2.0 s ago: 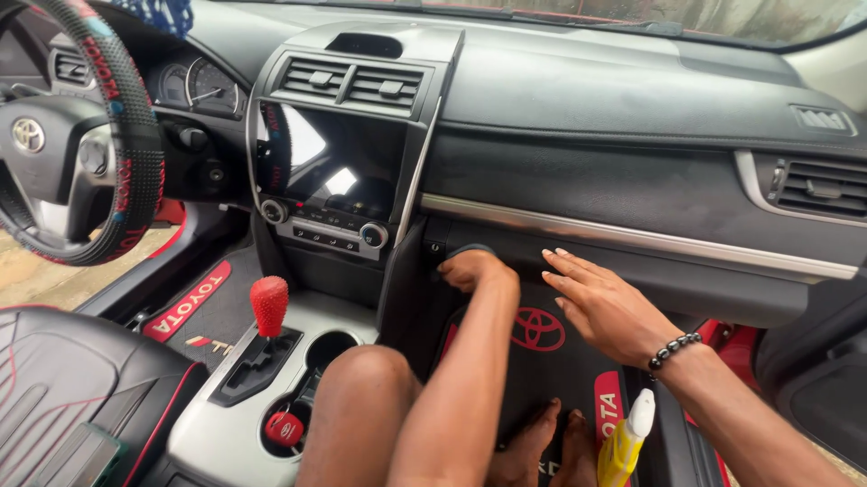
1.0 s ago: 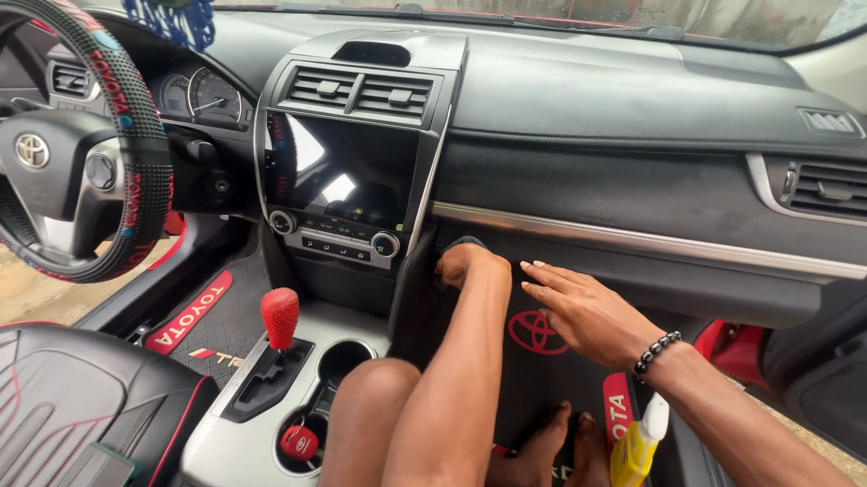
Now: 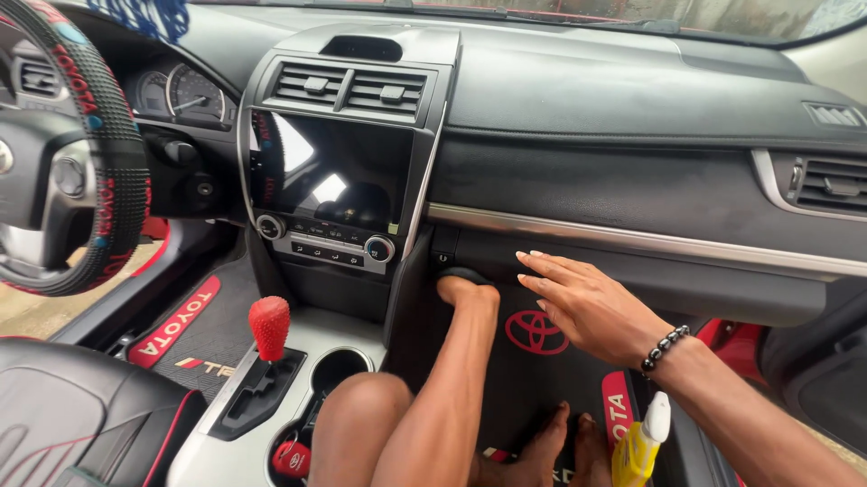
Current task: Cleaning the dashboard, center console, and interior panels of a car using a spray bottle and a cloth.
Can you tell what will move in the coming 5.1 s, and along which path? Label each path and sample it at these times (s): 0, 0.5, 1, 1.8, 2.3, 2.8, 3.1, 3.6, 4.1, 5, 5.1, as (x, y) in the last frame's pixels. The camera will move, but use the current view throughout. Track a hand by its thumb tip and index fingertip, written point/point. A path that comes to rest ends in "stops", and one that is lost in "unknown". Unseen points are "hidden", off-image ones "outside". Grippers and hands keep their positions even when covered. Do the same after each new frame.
dark blue-gray microfiber cloth: (461, 276) (447, 250) (460, 273) (486, 244) (458, 241) (570, 277) (592, 283) (644, 295) (545, 305) (597, 293) (651, 302)
left hand: (417, 256)/(435, 236) (419, 252)/(437, 261) (430, 256)/(461, 260) (480, 222)/(491, 250) (464, 252)/(457, 261) (464, 242)/(463, 233) (516, 262)/(521, 252) (529, 284)/(538, 257) (523, 299)/(543, 259) stops
right hand: (550, 308)/(526, 280) (555, 311)/(532, 287) (572, 321)/(551, 297) (557, 312)/(528, 264) (446, 299)/(444, 249) (592, 305)/(587, 266) (570, 315)/(605, 270) (678, 295)/(682, 282) (530, 302)/(553, 306) (595, 310)/(622, 302) (644, 311)/(668, 313)

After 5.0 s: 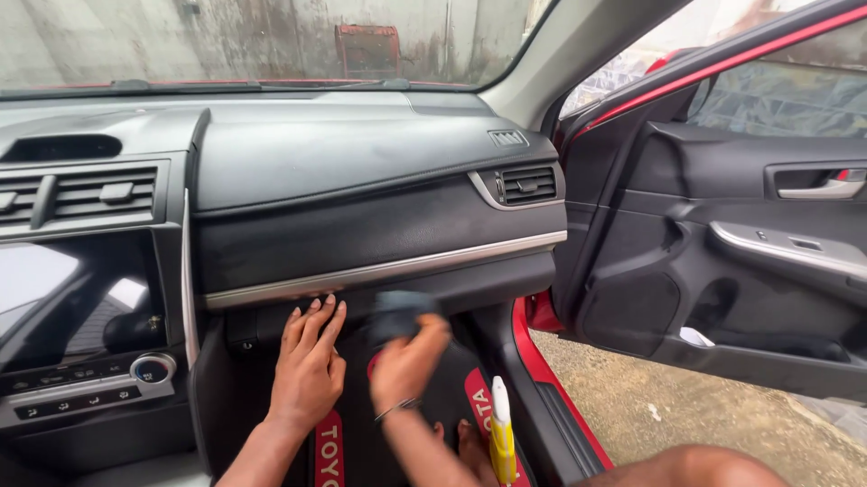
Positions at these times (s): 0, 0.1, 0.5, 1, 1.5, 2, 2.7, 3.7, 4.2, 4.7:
dark blue-gray microfiber cloth: (400, 315) (446, 306) (479, 310) (450, 317) (456, 317) (502, 300) (506, 291) (494, 301) (400, 332) (485, 309)
left hand: (331, 353)/(340, 306) (332, 350)/(339, 305) (337, 348)/(339, 301) (341, 345)/(341, 302) (367, 339)/(363, 298) (408, 332)/(419, 284) (394, 332)/(426, 298) (388, 319)/(426, 289) (393, 321)/(428, 287) (399, 326)/(432, 290)
right hand: (403, 330)/(421, 316) (443, 316)/(460, 310) (473, 309)/(481, 318) (438, 302)/(466, 309) (471, 308)/(466, 298) (527, 292)/(505, 293) (502, 279)/(525, 295) (515, 295)/(491, 286) (425, 325)/(385, 300) (513, 302)/(486, 278)

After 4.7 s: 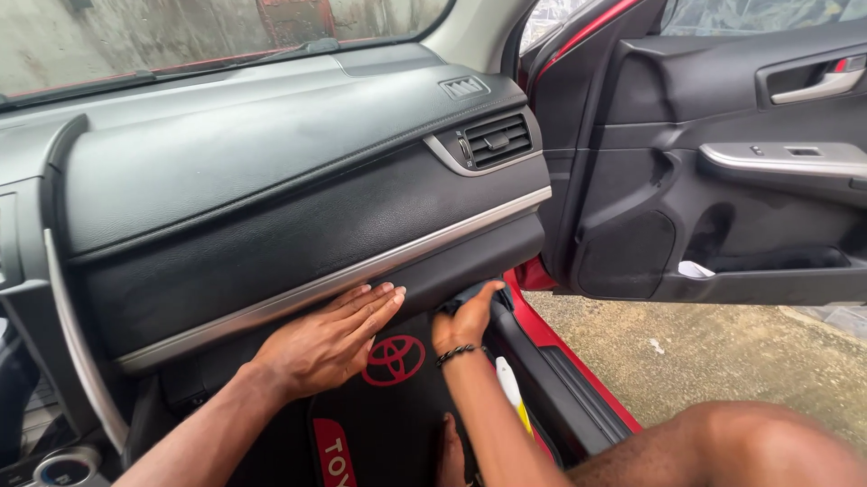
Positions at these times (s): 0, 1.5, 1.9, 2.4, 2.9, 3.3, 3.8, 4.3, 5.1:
dark blue-gray microfiber cloth: (471, 296) (461, 310) (514, 300) (437, 330) (351, 363) (328, 377) (294, 399) (256, 395) (114, 266)
left hand: (368, 345)/(398, 297) (434, 309)/(475, 270) (409, 328)/(455, 293) (366, 345)/(417, 310) (298, 370)/(345, 338) (319, 373)/(348, 338) (260, 415)/(281, 368) (116, 401)/(149, 378) (13, 421)/outside
right hand: (500, 284)/(467, 261) (463, 304)/(426, 282) (528, 294)/(493, 269) (417, 324)/(388, 289) (397, 339)/(351, 319) (335, 354)/(296, 328) (314, 370)/(268, 359) (332, 344)/(258, 354) (107, 371)/(61, 308)

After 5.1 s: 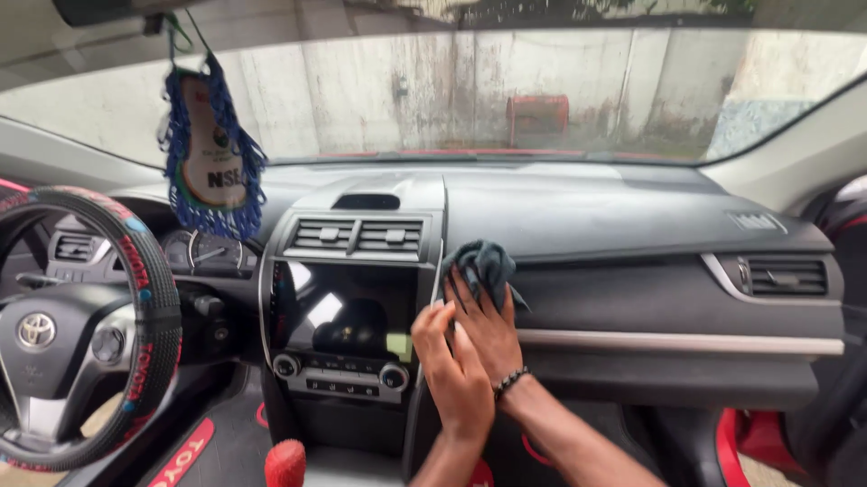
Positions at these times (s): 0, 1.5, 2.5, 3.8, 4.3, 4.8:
dark blue-gray microfiber cloth: (481, 271) (462, 223) (466, 249) (543, 228) (550, 221) (515, 207)
left hand: (454, 334)/(446, 311) (424, 204)/(426, 191) (449, 168)/(452, 160) (467, 180)/(466, 181) (468, 182)/(471, 191) (463, 186)/(466, 195)
right hand: (452, 330)/(450, 284) (439, 251)/(435, 214) (449, 233)/(454, 215) (506, 209)/(517, 206) (510, 194)/(529, 184) (478, 222)/(478, 202)

